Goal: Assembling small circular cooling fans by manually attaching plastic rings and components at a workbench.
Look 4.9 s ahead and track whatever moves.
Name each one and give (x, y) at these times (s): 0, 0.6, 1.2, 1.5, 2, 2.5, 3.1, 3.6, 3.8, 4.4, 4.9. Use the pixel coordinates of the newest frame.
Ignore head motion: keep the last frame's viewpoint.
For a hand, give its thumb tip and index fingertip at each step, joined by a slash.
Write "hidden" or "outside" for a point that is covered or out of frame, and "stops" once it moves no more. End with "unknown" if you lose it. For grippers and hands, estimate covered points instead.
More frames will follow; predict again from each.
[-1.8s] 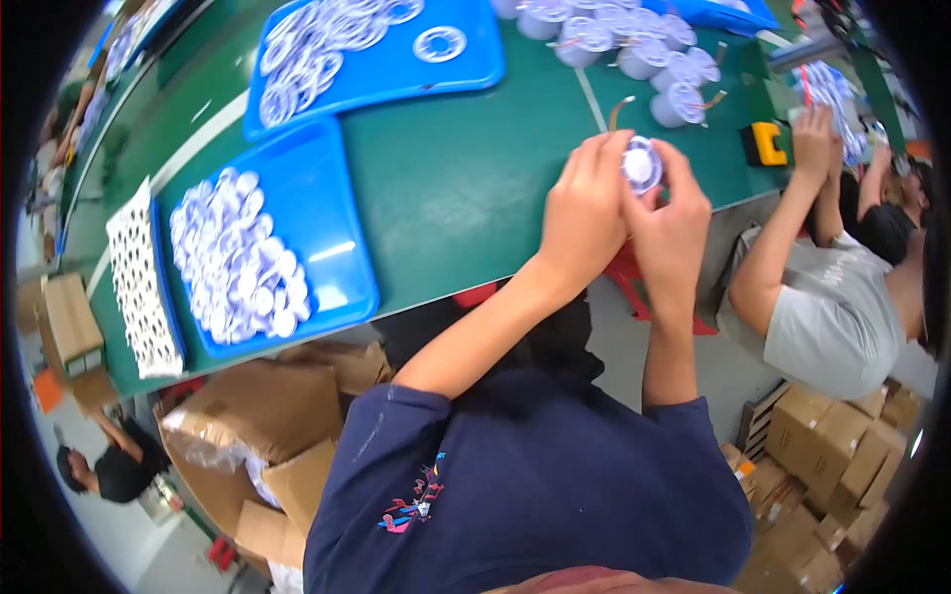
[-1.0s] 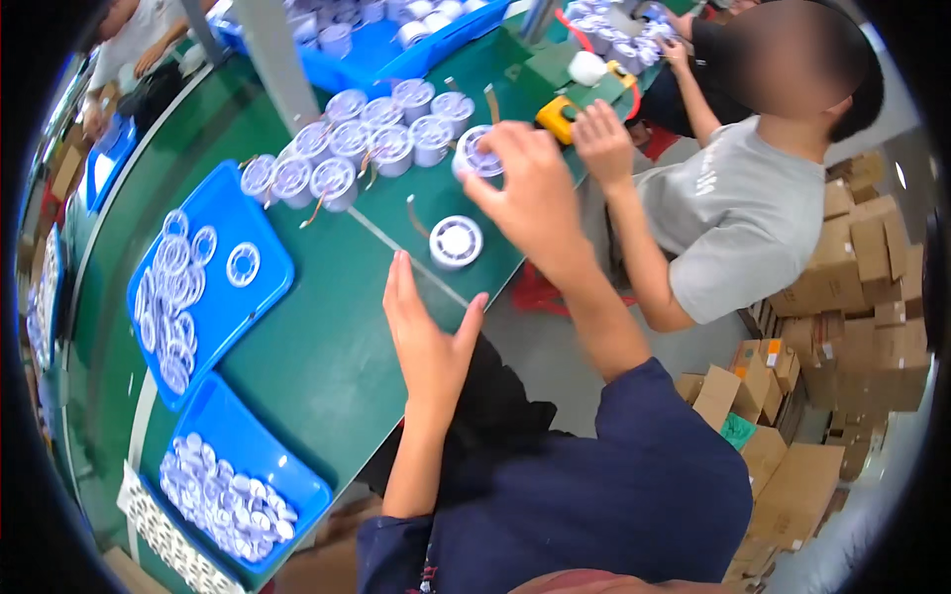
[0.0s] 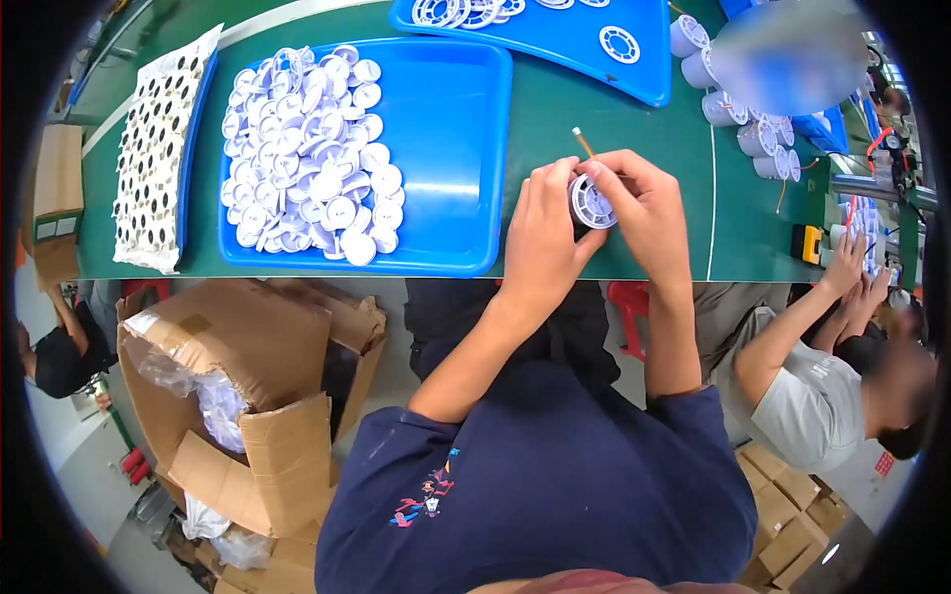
white cylindrical fan housing with wire: (593, 200) (601, 203) (608, 206) (607, 203) (609, 201) (602, 210) (596, 207) (608, 214) (609, 213) (739, 227) (744, 227)
small white round cap: hidden hidden (643, 204) (619, 203) (620, 197) (604, 211) (598, 207) (610, 213) (610, 213) (739, 226) (750, 228)
white slotted plastic ring: (620, 45) (620, 45) (620, 45) (620, 45) (620, 45) (613, 30) (649, 165) (607, 213) (608, 213) (738, 227) (750, 228)
left hand: (597, 228)/(576, 157) (620, 226)/(612, 176) (602, 235)/(602, 173) (606, 231)/(606, 172) (612, 226)/(606, 169) (605, 231)/(591, 180) (598, 229)/(584, 174) (599, 239)/(585, 182) (617, 242)/(591, 178) (728, 249)/(740, 203) (712, 262)/(721, 181)
right hand: (594, 166)/(589, 163) (428, 174)/(391, 167) (645, 204)/(630, 189) (617, 215)/(617, 190) (613, 215)/(622, 194) (615, 45)/(616, 32) (639, 189)/(663, 152) (585, 235)/(627, 191) (582, 233)/(623, 192) (762, 223)/(772, 208) (764, 163)/(779, 161)

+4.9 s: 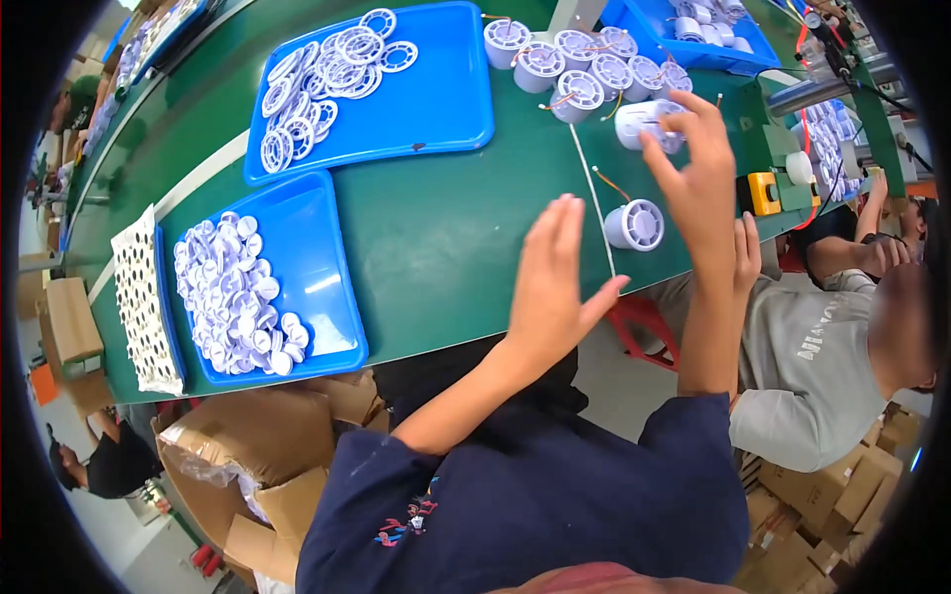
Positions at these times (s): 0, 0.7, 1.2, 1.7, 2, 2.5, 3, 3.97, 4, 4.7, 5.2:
white cylindrical fan housing with wire: (649, 126) (462, 271) (471, 266) (481, 261) (477, 262) (468, 268) stops
white slotted plastic ring: hidden hidden hidden hidden hidden hidden (383, 40) (486, 265) (469, 275) stops
left hand: (617, 275)/(573, 193) (491, 291)/(437, 251) (504, 291)/(486, 242) (493, 287)/(454, 237) (491, 286)/(455, 237) (482, 293)/(445, 242) (485, 305)/(450, 250) (490, 290)/(443, 252) stops
right hand: (644, 137)/(662, 125) (449, 223)/(454, 215) (295, 265)/(279, 252) (487, 271)/(465, 240) (492, 278)/(483, 248) (433, 175)/(422, 159) (397, 58)/(393, 42) (490, 268)/(510, 220) (475, 282)/(493, 232) (461, 292)/(482, 243) (463, 299)/(474, 247)

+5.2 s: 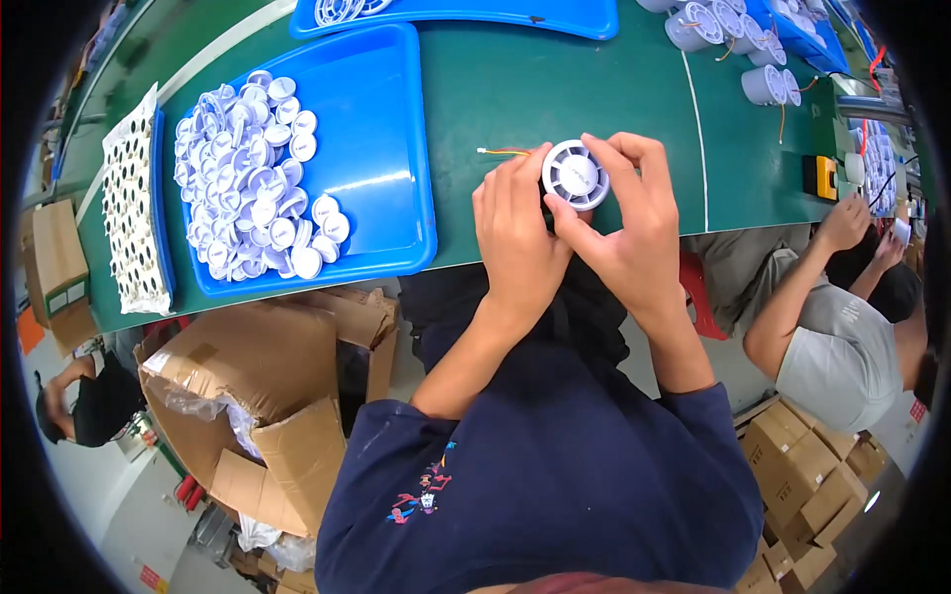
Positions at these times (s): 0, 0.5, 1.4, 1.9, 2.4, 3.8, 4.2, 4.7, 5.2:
white cylindrical fan housing with wire: (575, 175) (624, 164) (747, 165) hidden hidden hidden hidden hidden hidden
white cylindrical fan housing with wire: (764, 85) (764, 85) (763, 83) (536, 168) (562, 173) (583, 175) (591, 176) (583, 184) (584, 199)
small white round cap: (578, 174) (623, 162) (756, 165) hidden hidden hidden hidden hidden hidden
small white round cap: hidden hidden hidden hidden hidden (586, 173) (609, 164) (583, 183) (587, 197)
white slotted plastic ring: (575, 175) (624, 164) (756, 165) hidden hidden hidden hidden hidden hidden
left hand: (582, 202)/(547, 145) (636, 191)/(610, 127) (672, 228)/(660, 129) (554, 196)/(512, 115) (578, 212)/(543, 129) (589, 207)/(565, 131) (589, 209)/(566, 133) (588, 215)/(565, 138) (585, 223)/(566, 153)
right hand: (559, 202)/(589, 143) (604, 183)/(636, 129) (760, 114)/(776, 103) (561, 195)/(556, 159) (547, 124)/(529, 100) (592, 189)/(594, 166) (601, 188)/(608, 159) (580, 116)/(580, 94) outside

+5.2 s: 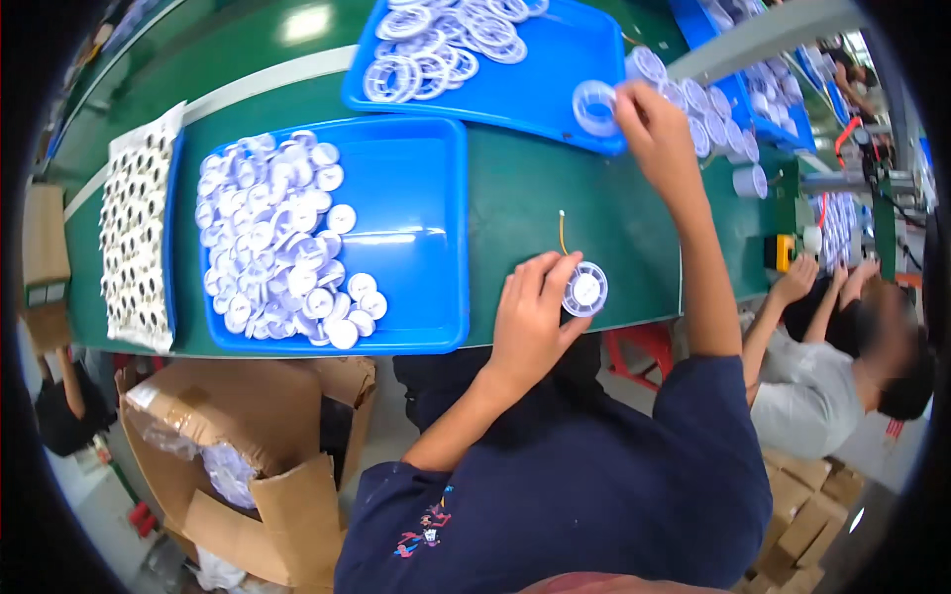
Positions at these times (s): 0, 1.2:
white cylindrical fan housing with wire: (582, 288) (644, 260)
small white round cap: (587, 288) (644, 260)
white slotted plastic ring: (597, 108) (656, 267)
left hand: (581, 307)/(576, 252) (637, 279)/(642, 228)
right hand: (610, 103)/(611, 102) (634, 284)/(667, 239)

